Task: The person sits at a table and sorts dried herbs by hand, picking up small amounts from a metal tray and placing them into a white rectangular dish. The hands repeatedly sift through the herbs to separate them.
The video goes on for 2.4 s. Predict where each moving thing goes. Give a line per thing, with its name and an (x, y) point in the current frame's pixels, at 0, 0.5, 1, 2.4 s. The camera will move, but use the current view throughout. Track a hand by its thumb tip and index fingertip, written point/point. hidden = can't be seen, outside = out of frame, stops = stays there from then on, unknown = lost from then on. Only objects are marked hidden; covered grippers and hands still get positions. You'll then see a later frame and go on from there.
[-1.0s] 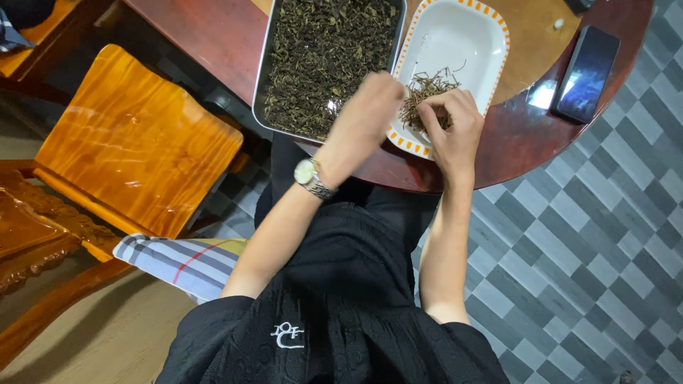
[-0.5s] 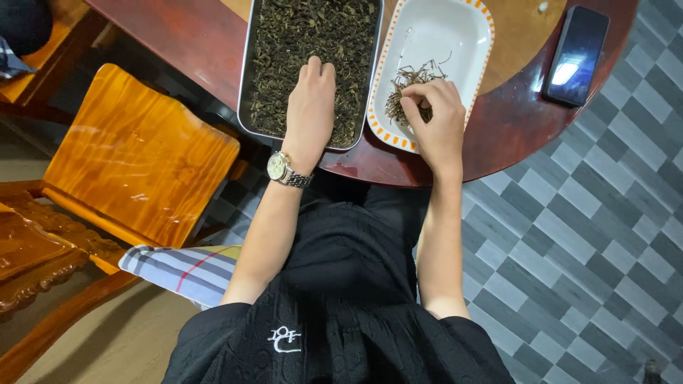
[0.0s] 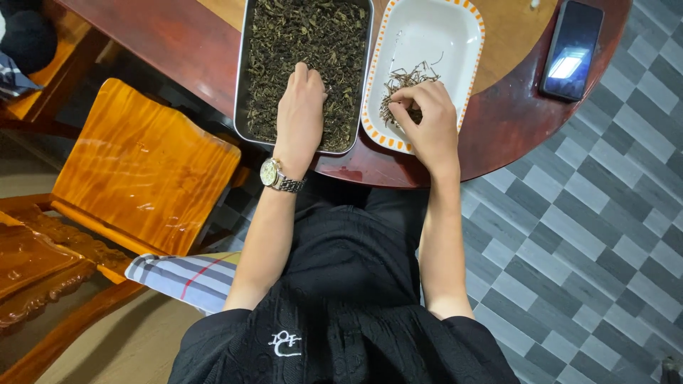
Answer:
left hand: (304, 97)/(317, 96) (318, 94)/(323, 100) (349, 104)/(345, 98) (314, 86)/(319, 87)
right hand: (391, 102)/(392, 103) (385, 105)/(390, 108) (382, 108)/(390, 111) (408, 92)/(408, 103)

